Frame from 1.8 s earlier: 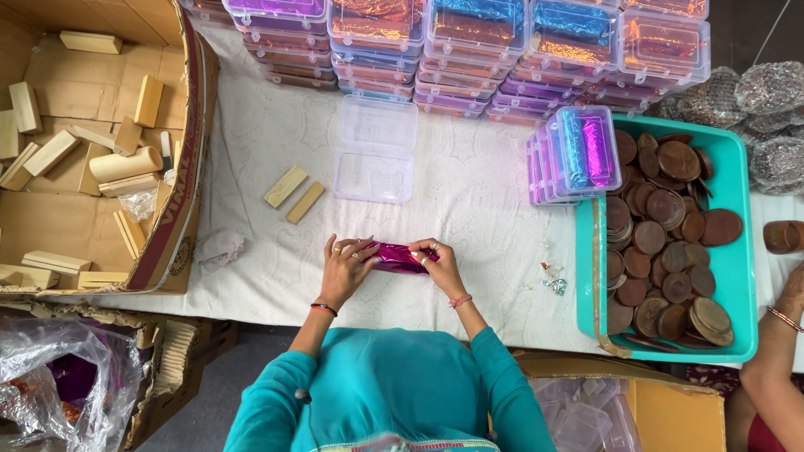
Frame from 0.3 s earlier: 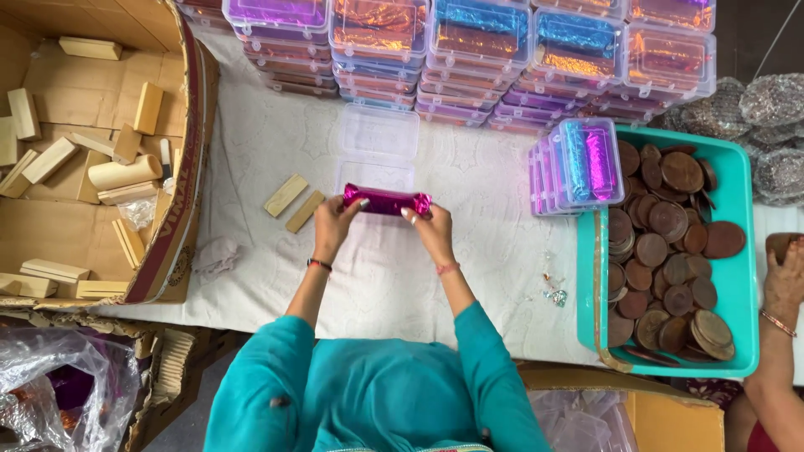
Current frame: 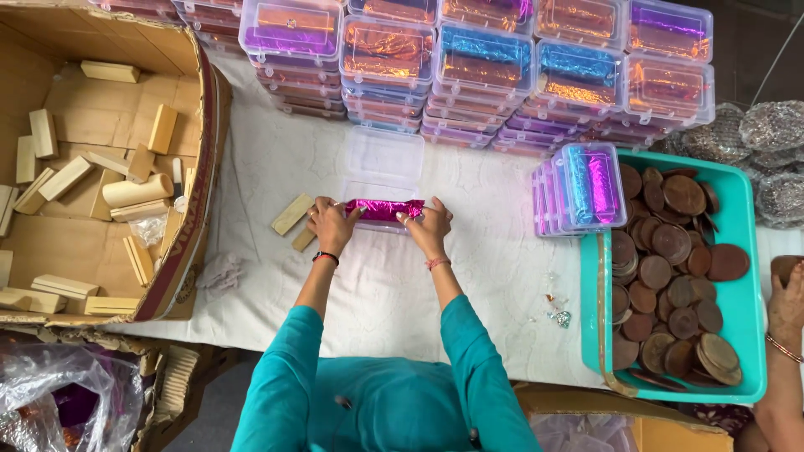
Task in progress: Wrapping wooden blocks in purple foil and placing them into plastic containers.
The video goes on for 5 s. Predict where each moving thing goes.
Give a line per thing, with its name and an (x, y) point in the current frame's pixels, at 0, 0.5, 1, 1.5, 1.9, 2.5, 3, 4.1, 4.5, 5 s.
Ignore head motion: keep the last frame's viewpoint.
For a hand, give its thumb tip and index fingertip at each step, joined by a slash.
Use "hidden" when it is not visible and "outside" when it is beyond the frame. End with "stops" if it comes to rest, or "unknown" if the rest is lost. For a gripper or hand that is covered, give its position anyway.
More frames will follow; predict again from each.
magenta foil-wrapped block: (383, 210) (389, 209) (389, 209) (389, 210) (384, 216) (387, 222) (361, 227) stops
purple and silver foil sheet: hidden hidden hidden hidden hidden hidden hidden (133, 376) (131, 387) (42, 450)
left hand: (361, 210)/(346, 212) (374, 206)/(357, 183) (381, 214)/(381, 196) (381, 216)/(381, 199) (382, 217)/(381, 199) (380, 220)/(378, 197) (342, 262)/(324, 237) (176, 344)/(141, 351) (149, 397)/(127, 409) outside
right hand: (399, 215)/(413, 218) (394, 223)/(411, 218) (410, 213)/(410, 199) (407, 220)/(411, 216) (406, 250)/(409, 224) (397, 243)/(410, 216) (406, 263)/(415, 238) (429, 263)/(434, 250) (430, 255)/(441, 244) (422, 257)/(435, 241)

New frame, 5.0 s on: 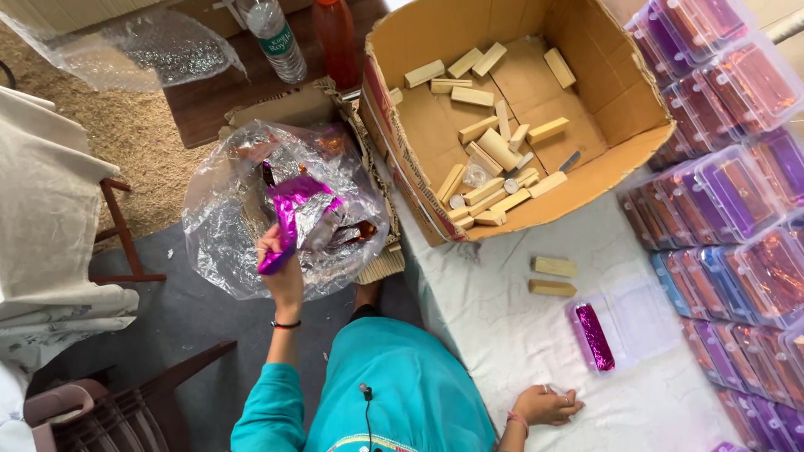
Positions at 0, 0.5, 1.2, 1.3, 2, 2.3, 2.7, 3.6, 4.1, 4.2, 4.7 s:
purple and silver foil sheet: (297, 216) (388, 267) (496, 373) (505, 382) (538, 402) (538, 401) (536, 404) (522, 411) (520, 406) stops
pair of wooden blocks: (553, 276) (553, 276) (553, 276) (553, 276) (553, 276) (541, 273) (532, 294) (575, 409) (568, 402) (565, 401) (564, 409)
left hand: (299, 241)/(288, 252) (376, 280)/(379, 269) (473, 351)/(476, 332) (493, 373)/(505, 354) (519, 322)/(533, 305) (518, 284)/(534, 249) (512, 296)/(523, 274) (542, 389)/(570, 391) (533, 385)/(552, 381) (531, 382)/(549, 381) (530, 389)/(552, 390)
right hand: (550, 389)/(575, 393) (510, 347)/(521, 335) (537, 389)/(538, 387) (538, 386)/(541, 384) (537, 388)/(568, 381) (538, 387)/(569, 381) (535, 387)/(565, 382) (579, 414)/(592, 405) (568, 399)/(568, 386) (566, 403)/(571, 387) (556, 392)/(559, 388)

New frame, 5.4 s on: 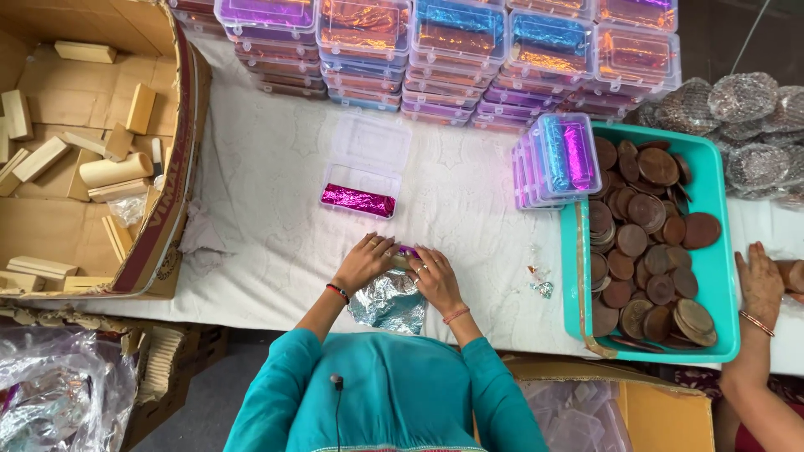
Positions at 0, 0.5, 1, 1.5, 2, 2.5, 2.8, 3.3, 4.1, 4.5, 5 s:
left hand: (391, 265)/(396, 243) (378, 271)/(393, 252) (391, 265)/(398, 242) (385, 267)/(391, 259) (380, 269)/(394, 249) (377, 268)/(393, 249) (376, 274)/(392, 251) (392, 266)/(400, 242) (387, 268)/(400, 254) (386, 286)/(390, 258) (371, 317)/(376, 296)

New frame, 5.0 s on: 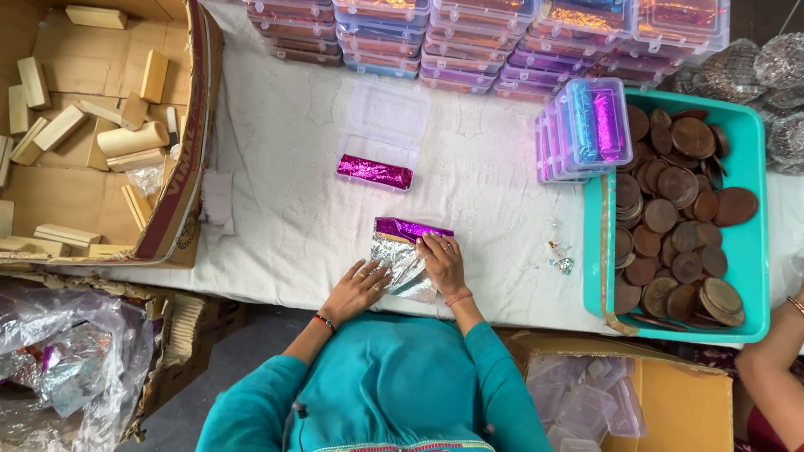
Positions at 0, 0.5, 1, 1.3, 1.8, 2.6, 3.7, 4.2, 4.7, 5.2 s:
purple and silver foil sheet: (406, 256) (407, 259) (407, 256) (406, 258) (406, 258) (405, 251) (411, 228) (411, 218) stops
left hand: (383, 294)/(389, 273) (380, 297)/(387, 277) (381, 281)/(379, 263) (365, 245)/(388, 222) (381, 257)/(403, 247) (380, 258)/(399, 245) (394, 230)/(388, 218) (394, 230)/(386, 224) (395, 229)/(389, 222) (395, 224)/(388, 210)
right hand: (421, 248)/(418, 240) (430, 254)/(418, 239) (428, 257)/(418, 239) (426, 257)/(418, 243) (428, 270)/(418, 243) (426, 261)/(417, 244) (424, 233)/(427, 225) (437, 242)/(447, 233) (419, 232)/(429, 216) (417, 222)/(420, 220)

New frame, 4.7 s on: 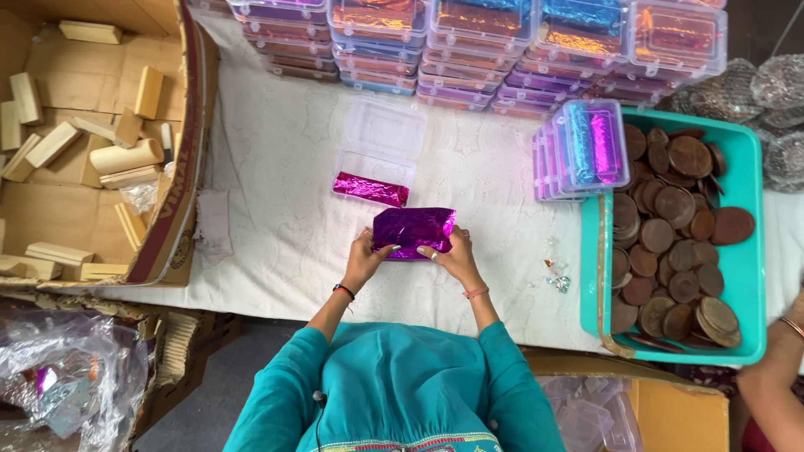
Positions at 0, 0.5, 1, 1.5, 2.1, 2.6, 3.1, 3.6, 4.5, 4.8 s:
purple and silver foil sheet: (413, 234) (409, 232) (417, 233) (412, 240) (403, 243) (402, 251) (396, 253) (388, 242) (407, 271) (404, 267)
left hand: (395, 247)/(390, 239) (396, 242)/(389, 227) (395, 237)/(389, 227) (388, 240)/(392, 240) (390, 245)/(389, 243) (390, 250)/(392, 247) (385, 248)/(383, 247) (366, 238)/(371, 238) (388, 266)/(394, 248) (369, 257)/(374, 249)
right hand: (419, 251)/(430, 234) (418, 240)/(421, 238) (421, 243)/(421, 241) (424, 246)/(421, 243) (414, 251)/(413, 245) (418, 252)/(412, 248) (417, 251)/(415, 250) (428, 253)/(431, 241) (417, 271)/(411, 262) (420, 267)/(418, 259)

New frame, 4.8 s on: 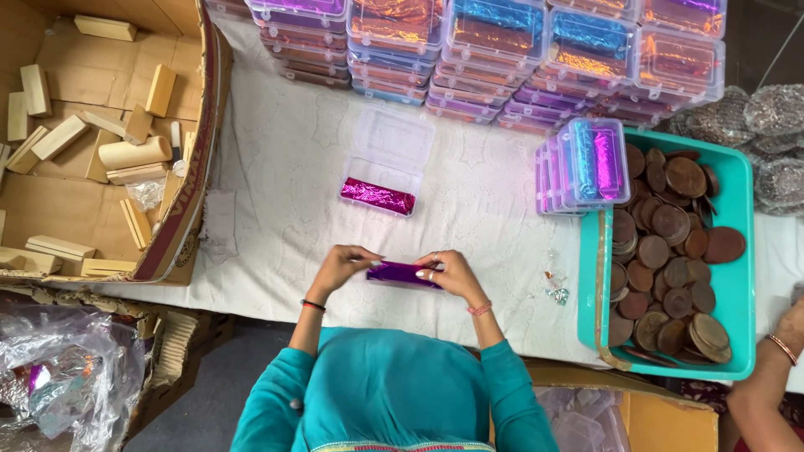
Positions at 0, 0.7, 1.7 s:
purple and silver foil sheet: (403, 272) (375, 175) (386, 178)
left hand: (370, 262)/(374, 254) (320, 241)/(320, 234) (318, 238)/(320, 232)
right hand: (420, 273)/(418, 265) (390, 182)/(387, 174) (458, 144)/(434, 145)

